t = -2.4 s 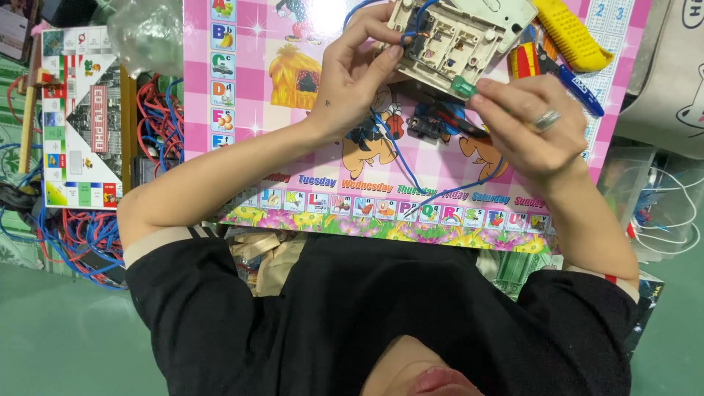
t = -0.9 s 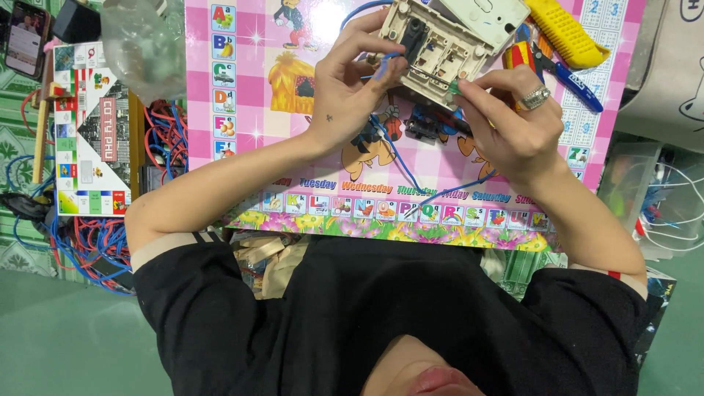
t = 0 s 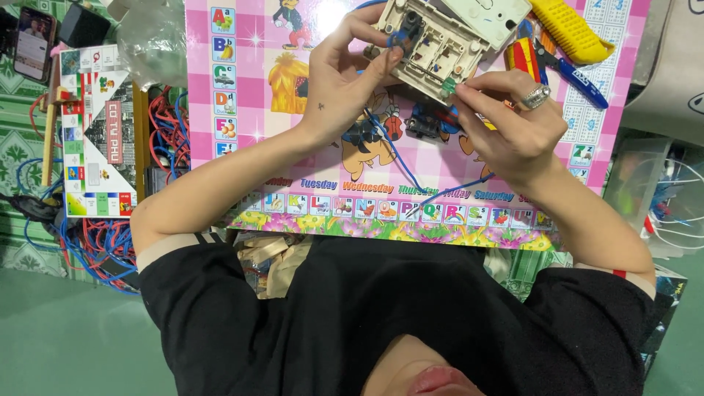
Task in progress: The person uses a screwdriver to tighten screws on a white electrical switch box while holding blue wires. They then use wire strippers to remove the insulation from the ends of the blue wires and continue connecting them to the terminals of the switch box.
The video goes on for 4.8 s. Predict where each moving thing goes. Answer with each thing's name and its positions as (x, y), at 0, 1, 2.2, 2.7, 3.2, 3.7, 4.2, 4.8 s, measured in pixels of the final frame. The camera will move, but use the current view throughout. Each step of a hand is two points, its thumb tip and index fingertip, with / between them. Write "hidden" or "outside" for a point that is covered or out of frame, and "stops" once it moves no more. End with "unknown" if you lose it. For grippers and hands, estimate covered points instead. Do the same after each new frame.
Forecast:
left hand: (396, 52)/(386, 51) (396, 55)/(382, 56) (390, 50)/(376, 55) (390, 53)/(377, 56) (392, 52)/(377, 56) (390, 55)/(377, 58) (391, 61)/(384, 62) (394, 66)/(386, 69)

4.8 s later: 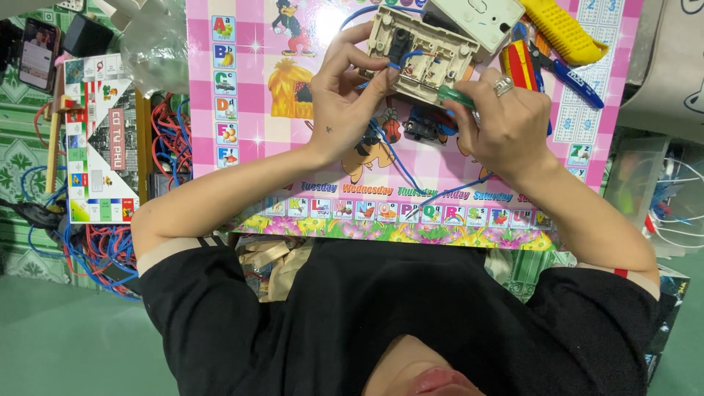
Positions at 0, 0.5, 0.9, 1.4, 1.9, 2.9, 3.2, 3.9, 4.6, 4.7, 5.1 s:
right hand: (444, 99)/(462, 87) (434, 110)/(458, 88) (465, 100)/(472, 92) (458, 106)/(468, 95) (455, 106)/(468, 94) (452, 101)/(464, 92) (441, 106)/(464, 93) (447, 104)/(460, 93) (450, 103)/(459, 94) (460, 92)/(464, 90) (455, 105)/(465, 106)

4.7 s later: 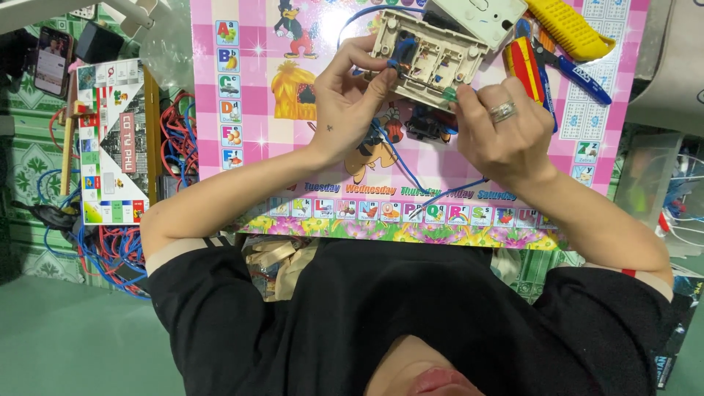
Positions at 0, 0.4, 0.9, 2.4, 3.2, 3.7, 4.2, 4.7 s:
green-handled screwdriver: (450, 95) (452, 103) (447, 98) (449, 98) (450, 108) (448, 101) (450, 110) (448, 109)
left hand: (391, 72)/(383, 73) (391, 77)/(385, 81) (392, 69)/(385, 71) (393, 69)/(385, 69) (394, 76)/(383, 79) (390, 68)/(384, 68) (389, 82)/(377, 87) (388, 81)/(378, 88)
right hand: (459, 92)/(463, 89) (455, 104)/(466, 106) (448, 104)/(458, 98) (449, 102)/(457, 99) (445, 113)/(458, 105) (441, 107)/(452, 99) (442, 113)/(456, 106) (439, 110)/(453, 108)

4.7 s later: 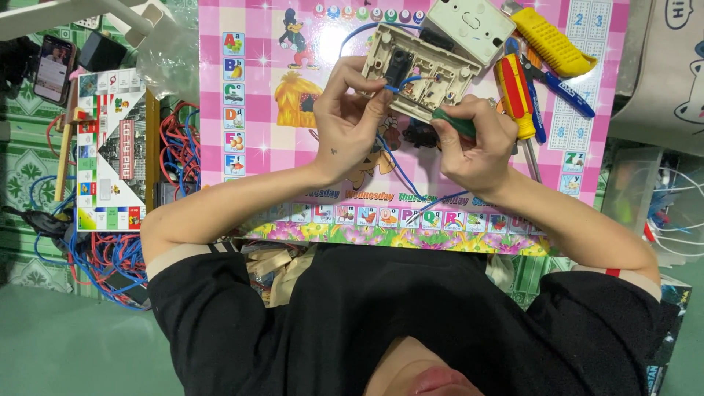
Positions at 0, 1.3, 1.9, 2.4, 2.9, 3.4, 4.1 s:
white switch plate with terminals: (419, 75) (409, 52) (401, 52) (426, 86) (438, 101) (446, 109) (441, 96)
green-handled screwdriver: (443, 116) (498, 69) (495, 87) (492, 105) stops
left hand: (387, 89)/(377, 94) (378, 58)/(380, 52) (395, 69)/(372, 13) (407, 109)/(405, 58) (406, 97)/(400, 73) (406, 105)/(419, 96) (429, 131)/(427, 63)
right hand: (435, 117)/(447, 116) (493, 66)/(504, 67) (483, 80)/(496, 72) (427, 128)/(456, 60) (439, 130)/(478, 55) (446, 128)/(480, 56) (455, 144)/(490, 55)

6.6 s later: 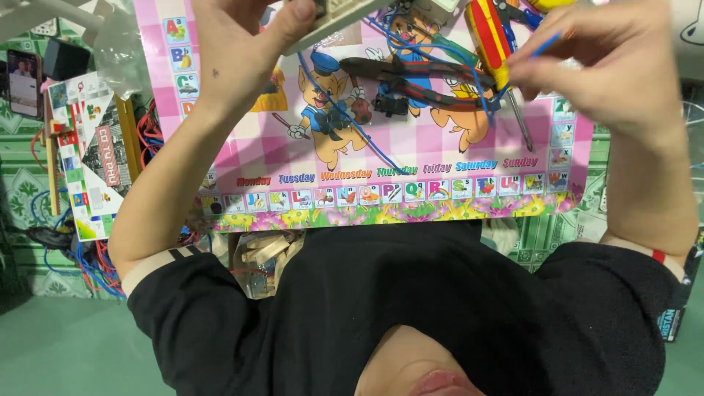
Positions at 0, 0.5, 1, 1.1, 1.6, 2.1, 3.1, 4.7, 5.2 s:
white switch plate with terminals: hidden (326, 23) (344, 83) (344, 88) (363, 87) stops
short blue wire: (544, 46) (420, 25) (400, 37) (385, 11) (384, 9) (387, 30) (401, 24) hidden hidden
right hand: (505, 72)/(519, 60) (454, 36)/(445, 33) (422, 44)/(421, 44) (430, 39)/(427, 36) (439, 38)/(437, 41) (416, 54)/(410, 54) (445, 33)/(441, 31) unknown

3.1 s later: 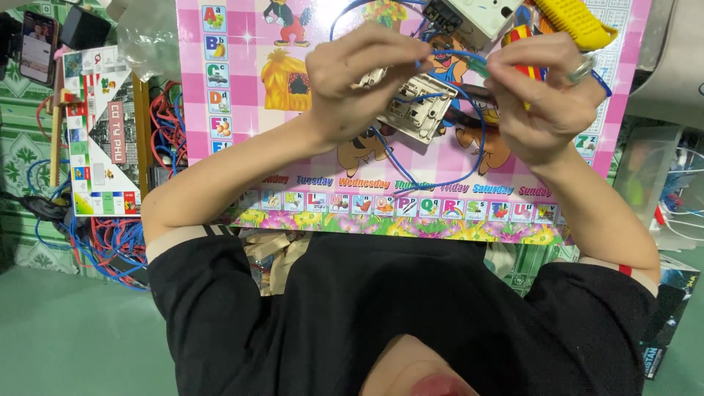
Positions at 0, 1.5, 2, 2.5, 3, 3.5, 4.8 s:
short blue wire: (453, 54) hidden hidden (367, 14) (394, 54) (428, 71) (430, 73)
blue-handled wire cutters: (598, 80) (598, 80) (598, 80) (550, 71) (340, 125) (371, 119) (373, 114)

